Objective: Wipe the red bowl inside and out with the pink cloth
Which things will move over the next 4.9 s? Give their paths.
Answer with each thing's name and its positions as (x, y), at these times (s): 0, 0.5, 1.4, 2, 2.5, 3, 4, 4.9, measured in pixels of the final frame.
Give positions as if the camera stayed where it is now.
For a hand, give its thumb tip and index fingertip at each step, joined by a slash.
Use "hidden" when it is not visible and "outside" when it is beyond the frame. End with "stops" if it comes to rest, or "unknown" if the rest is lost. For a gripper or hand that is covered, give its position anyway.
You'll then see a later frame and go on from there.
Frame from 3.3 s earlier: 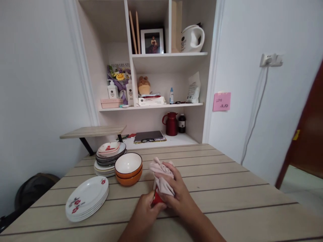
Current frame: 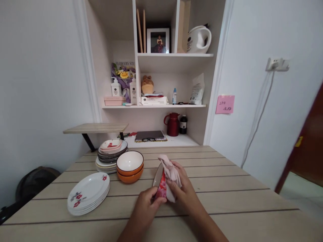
left hand: (164, 199)/(160, 203) (164, 199)/(160, 202) (164, 201)/(163, 205) (163, 200)/(163, 204) (164, 203)/(167, 198) (164, 203)/(165, 208) stops
right hand: (168, 180)/(166, 168) (165, 183)/(163, 168) (171, 175)/(168, 165) (168, 178)/(164, 167) (173, 173)/(170, 166) (174, 173)/(173, 167) (171, 175)/(166, 165) (170, 176)/(165, 166)

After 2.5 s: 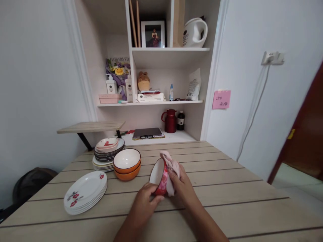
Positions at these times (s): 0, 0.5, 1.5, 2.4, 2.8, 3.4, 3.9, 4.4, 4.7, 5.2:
pink cloth: (172, 168) (173, 168) (167, 166) (167, 166) (168, 166) (167, 165) (165, 163) (165, 166) (169, 169) (168, 168)
left hand: (161, 198)/(164, 194) (161, 199)/(162, 203) (163, 196)/(163, 200) (163, 198)/(161, 202) (162, 197)/(160, 201) (161, 202)/(164, 186) (161, 198)/(159, 201) (161, 198)/(159, 201) (162, 199)/(160, 202) (159, 200)/(164, 190)

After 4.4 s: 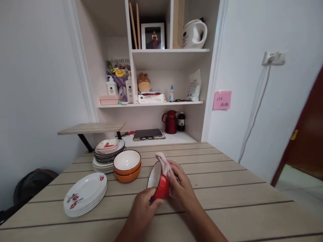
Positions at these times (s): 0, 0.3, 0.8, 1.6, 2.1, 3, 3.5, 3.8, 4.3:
pink cloth: (166, 167) (170, 171) (168, 170) (169, 172) (168, 172) (169, 170) (170, 171) (171, 171) (168, 171)
left hand: (161, 200)/(160, 204) (162, 202)/(160, 204) (160, 203)/(165, 193) (161, 200)/(160, 205) (160, 199)/(160, 204) (160, 201)/(157, 204) (160, 202)/(157, 206) (161, 205)/(163, 198) (162, 198)/(160, 204)
right hand: (168, 172)/(162, 167) (169, 170)/(163, 166) (168, 171)/(163, 166) (169, 172)/(168, 169) (166, 176)/(166, 172) (169, 172)/(169, 171) (169, 172)/(166, 168) (170, 169)/(168, 168) (169, 173)/(169, 174)

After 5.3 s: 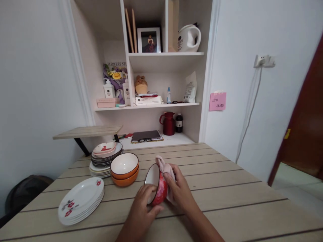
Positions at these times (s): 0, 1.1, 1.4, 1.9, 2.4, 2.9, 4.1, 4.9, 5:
pink cloth: (167, 173) (167, 177) (166, 177) (166, 179) (166, 176) (168, 172) (173, 180) (172, 179) (174, 182)
left hand: (158, 206)/(160, 194) (160, 205)/(158, 210) (159, 207)/(160, 198) (157, 202)/(157, 205) (159, 205)/(156, 208) (161, 207)/(157, 210) (159, 207)/(158, 208) (160, 205)/(155, 210) (160, 205)/(156, 209)
right hand: (166, 174)/(164, 171) (165, 178)/(165, 177) (164, 177)/(165, 177) (164, 180)/(166, 181) (166, 177)/(164, 176) (167, 176)/(164, 172) (169, 173)/(167, 172) stops

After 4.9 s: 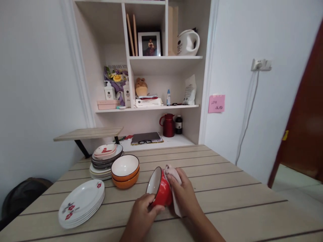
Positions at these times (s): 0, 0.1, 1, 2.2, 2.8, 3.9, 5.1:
pink cloth: (173, 181) (176, 184) (174, 184) (171, 180) (166, 180) (170, 180) (169, 181)
left hand: (161, 207)/(157, 212) (162, 207)/(158, 212) (161, 205)/(156, 210) (158, 208)/(158, 206) (159, 208)/(157, 210) (163, 213)/(162, 206) (158, 206)/(157, 205)
right hand: (169, 175)/(168, 177) (171, 174)/(169, 176) (168, 176)/(169, 177) (169, 177)/(167, 171) (164, 184)/(161, 184) (167, 177)/(162, 177) (166, 180)/(167, 183)

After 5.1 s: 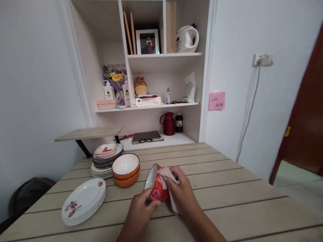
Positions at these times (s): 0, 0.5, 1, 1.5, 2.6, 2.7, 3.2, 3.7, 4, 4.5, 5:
left hand: (158, 203)/(157, 203) (159, 204)/(158, 205) (155, 199)/(159, 197) (156, 203)/(158, 206) (159, 207)/(155, 209) (159, 207)/(155, 210) (161, 205)/(159, 209) (160, 210)/(161, 212) (160, 206)/(157, 209) (160, 208)/(156, 211) (160, 207)/(162, 202)
right hand: (165, 178)/(167, 181) (167, 173)/(167, 176) (168, 172)/(167, 176) (168, 173)/(165, 174) (164, 180)/(163, 179) (168, 173)/(166, 175) (168, 173)/(166, 174) (169, 173)/(167, 174) (167, 175)/(166, 178) (168, 174)/(167, 179) (168, 172)/(167, 174)

